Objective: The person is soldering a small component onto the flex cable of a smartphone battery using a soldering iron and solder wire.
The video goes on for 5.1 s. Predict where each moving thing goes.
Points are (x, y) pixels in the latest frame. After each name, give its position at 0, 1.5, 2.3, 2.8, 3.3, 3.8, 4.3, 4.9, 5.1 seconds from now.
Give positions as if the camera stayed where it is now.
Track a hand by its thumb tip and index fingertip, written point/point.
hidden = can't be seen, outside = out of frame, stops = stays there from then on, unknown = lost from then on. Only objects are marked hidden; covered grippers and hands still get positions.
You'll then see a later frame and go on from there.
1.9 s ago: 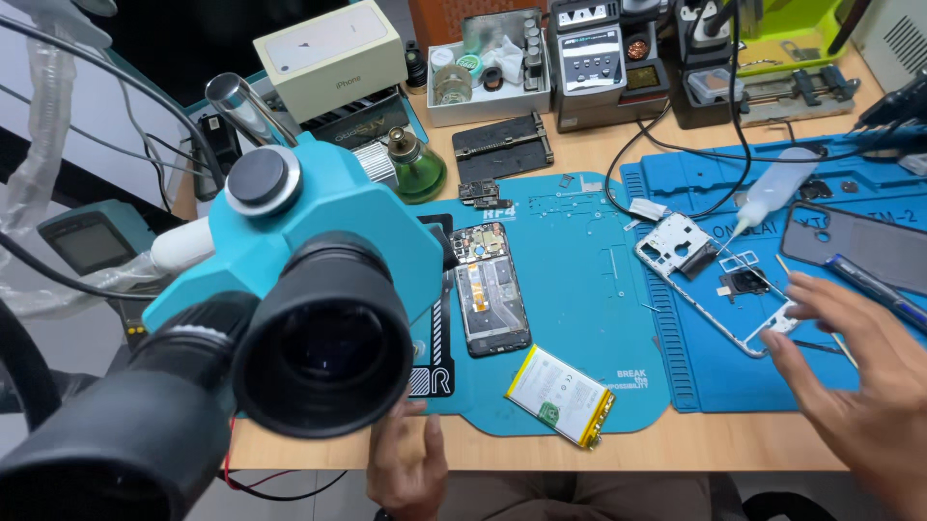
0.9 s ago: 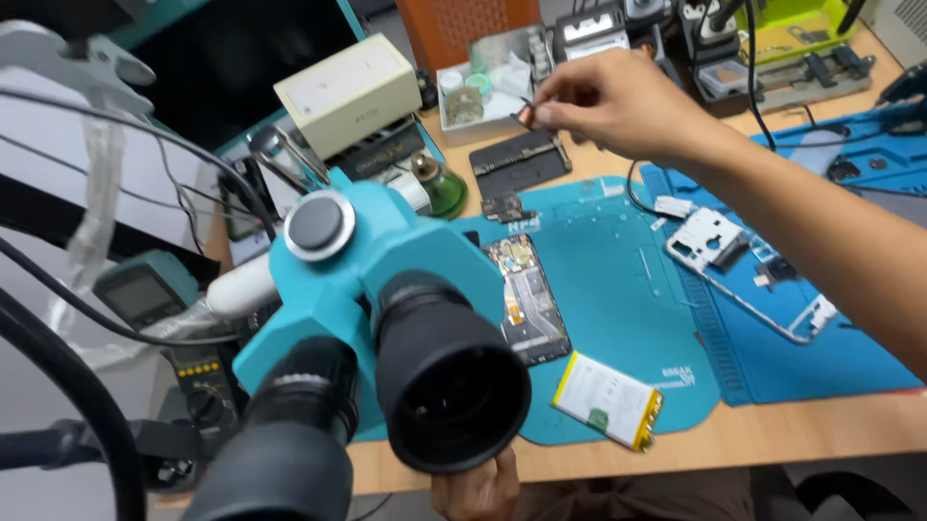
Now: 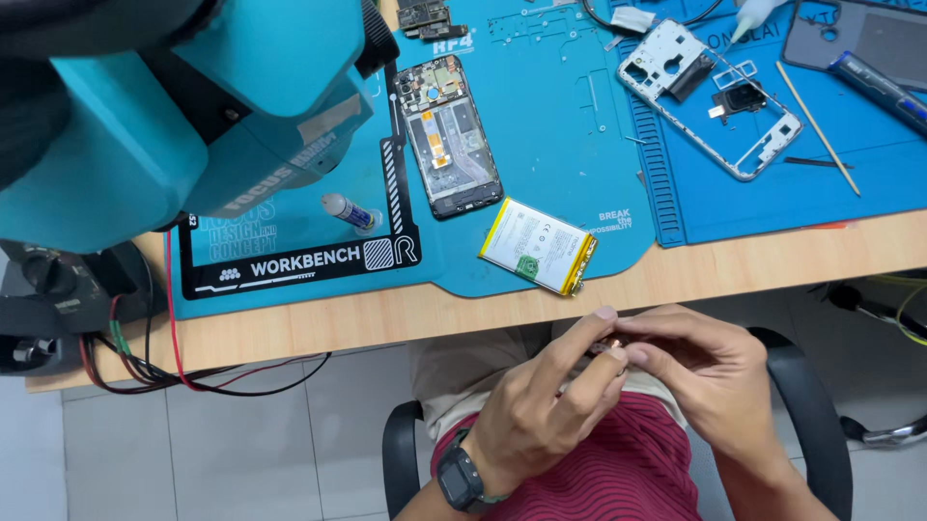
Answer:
thin metal scalpel blade: (639, 181) (639, 181) hidden hidden hidden hidden hidden (622, 244) (620, 249)
left hand: (622, 372)/(619, 361) (624, 324)/(647, 306) (613, 277)/(609, 280) (610, 278)/(607, 278) (607, 278)/(601, 284) stops
right hand: (627, 355)/(620, 335) (650, 325)/(639, 331) (645, 223)/(641, 189) (641, 195)/(648, 187) (662, 185)/(657, 195) (661, 178)/(665, 186) (657, 254)/(641, 244) (630, 265)/(633, 249) (628, 266)/(630, 244)

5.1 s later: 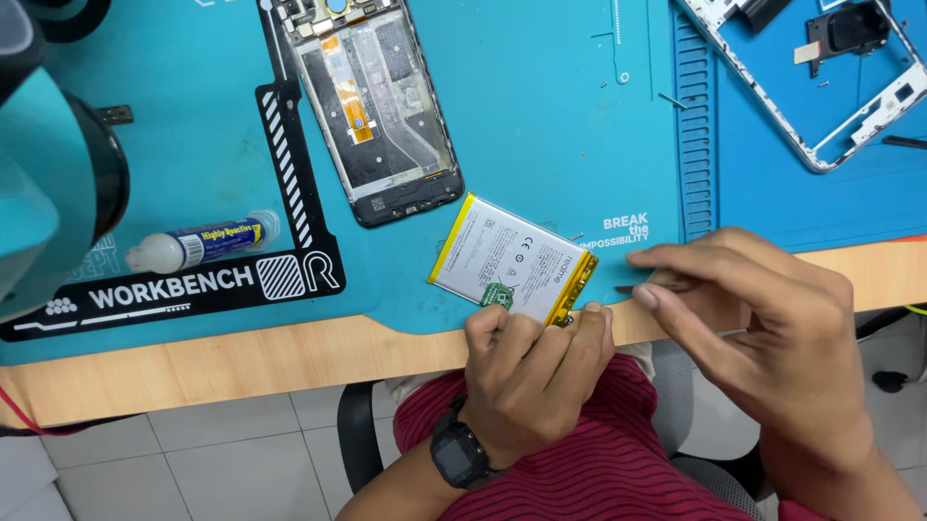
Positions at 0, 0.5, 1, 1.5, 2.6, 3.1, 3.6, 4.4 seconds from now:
thin metal scalpel blade: (634, 289) (633, 284) (638, 281) (644, 277) hidden hidden (643, 252) (629, 248)
left hand: (608, 320)/(593, 328) (605, 322)/(596, 329) (596, 326)/(597, 329) (591, 327)/(593, 338) (595, 323)/(593, 339) (594, 326)/(595, 337) (584, 345)/(592, 349) (612, 477)/(570, 409)
right hand: (639, 300)/(645, 268) (628, 283)/(657, 258) (634, 277)/(662, 247) (633, 289)/(661, 261) (631, 286)/(694, 250) (631, 282)/(690, 250) (631, 271)/(695, 244) (649, 441)/(613, 403)

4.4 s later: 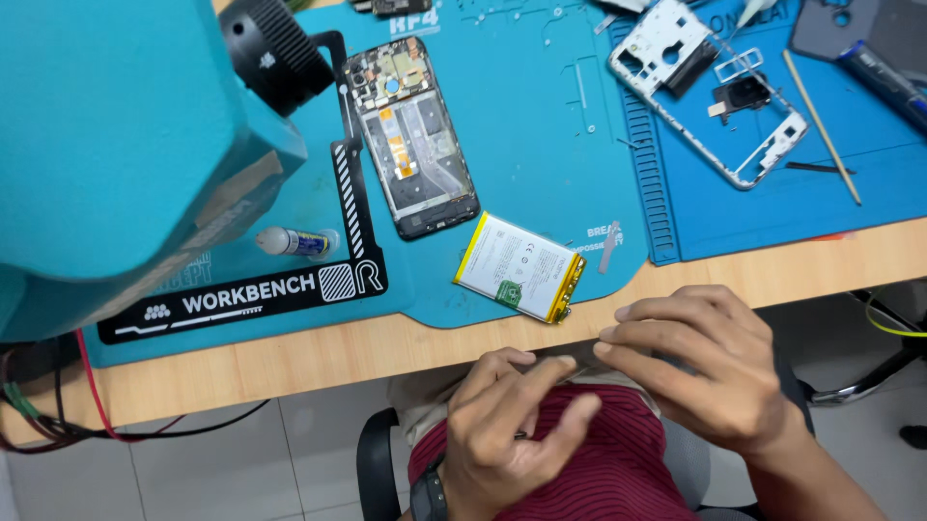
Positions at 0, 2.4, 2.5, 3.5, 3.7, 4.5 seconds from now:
soldering iron with brown and teal handle: hidden (762, 267) (726, 282) (698, 325) (687, 328) (684, 331)
left hand: (605, 417)/(567, 368) (572, 316)/(574, 324) (581, 318)/(588, 329) (568, 306)/(568, 315) (569, 310)/(568, 317) (561, 309)/(568, 298)
right hand: (629, 378)/(601, 361) (816, 315)/(802, 292) (794, 315)/(794, 289) (708, 331)/(727, 321) (692, 329)/(731, 321) (672, 324)/(678, 331)

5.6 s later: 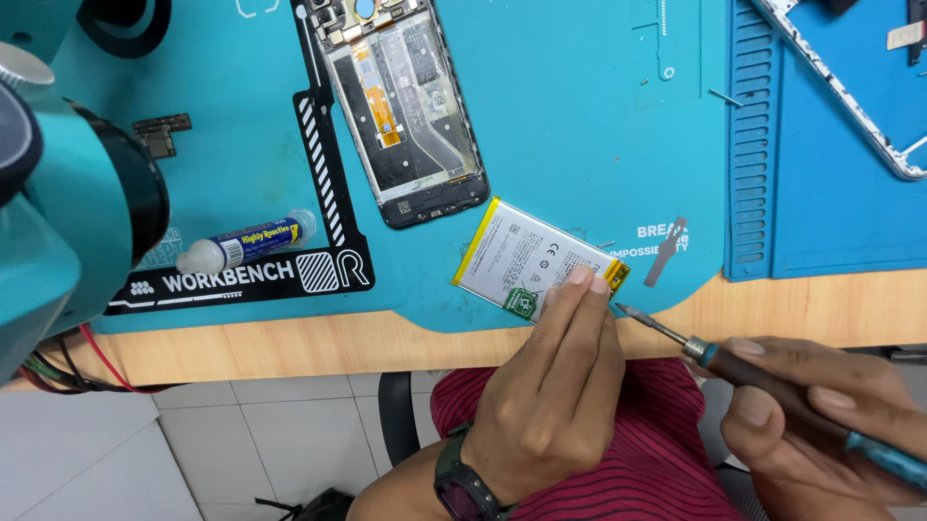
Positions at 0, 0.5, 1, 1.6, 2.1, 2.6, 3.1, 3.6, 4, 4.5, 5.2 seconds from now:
right hand: (782, 417)/(745, 383) (770, 415)/(727, 364) (774, 426)/(732, 370) (765, 438)/(722, 373) (770, 427)/(719, 370) (764, 387)/(710, 371) (766, 391)/(725, 380) (763, 437)/(723, 369) (768, 374)/(736, 374) (784, 381)/(722, 363) (773, 403)/(744, 347)

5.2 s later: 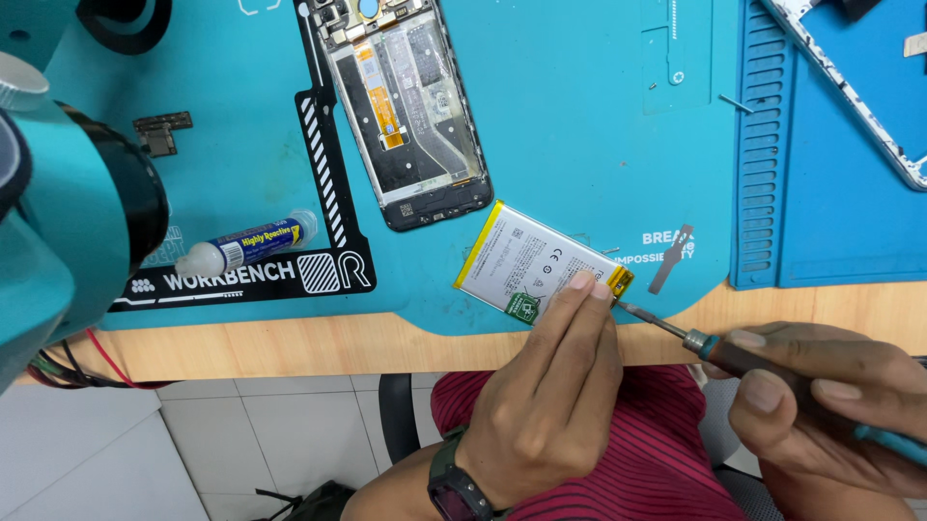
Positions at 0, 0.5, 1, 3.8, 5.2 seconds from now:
white solder wire spool: hidden hidden hidden outside (311, 307)
left hand: (612, 343)/(616, 327) (610, 343)/(617, 328) (609, 347)/(616, 329) (364, 382)/(289, 352) (305, 326)/(268, 299)
right hand: (777, 406)/(749, 350) (772, 362)/(764, 374) (757, 387)/(727, 362) unknown

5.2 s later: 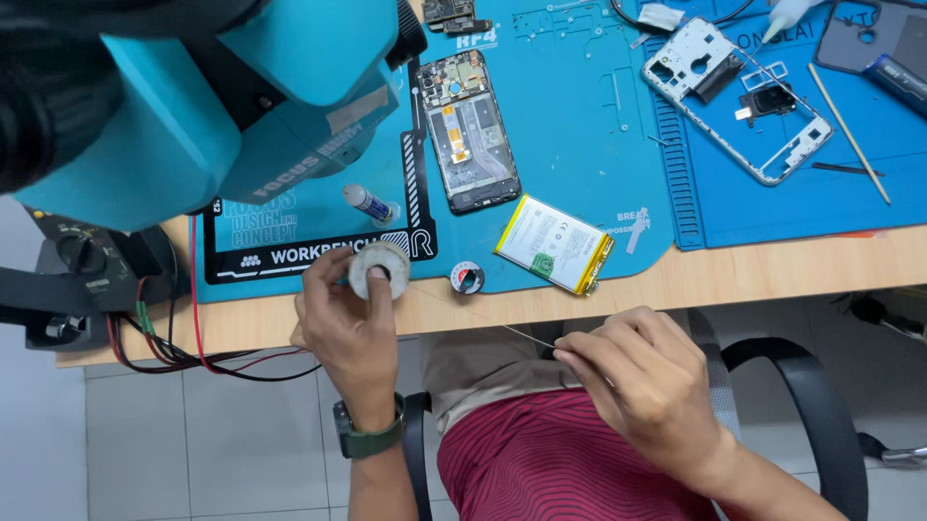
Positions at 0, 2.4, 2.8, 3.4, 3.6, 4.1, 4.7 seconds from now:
flux syringe with blue label: (371, 204) hidden (467, 223) (468, 227) (471, 228) (443, 222) (409, 215)
thin wooden stick: (849, 132) hidden (783, 173) (602, 218) (597, 213) (760, 220) (724, 239)
left hand: (375, 282)/(351, 261) (423, 235)/(389, 275) (464, 241)/(426, 276) (466, 243)/(422, 280) (465, 243)/(424, 280) (448, 340)/(418, 314) (453, 244)/(380, 284)

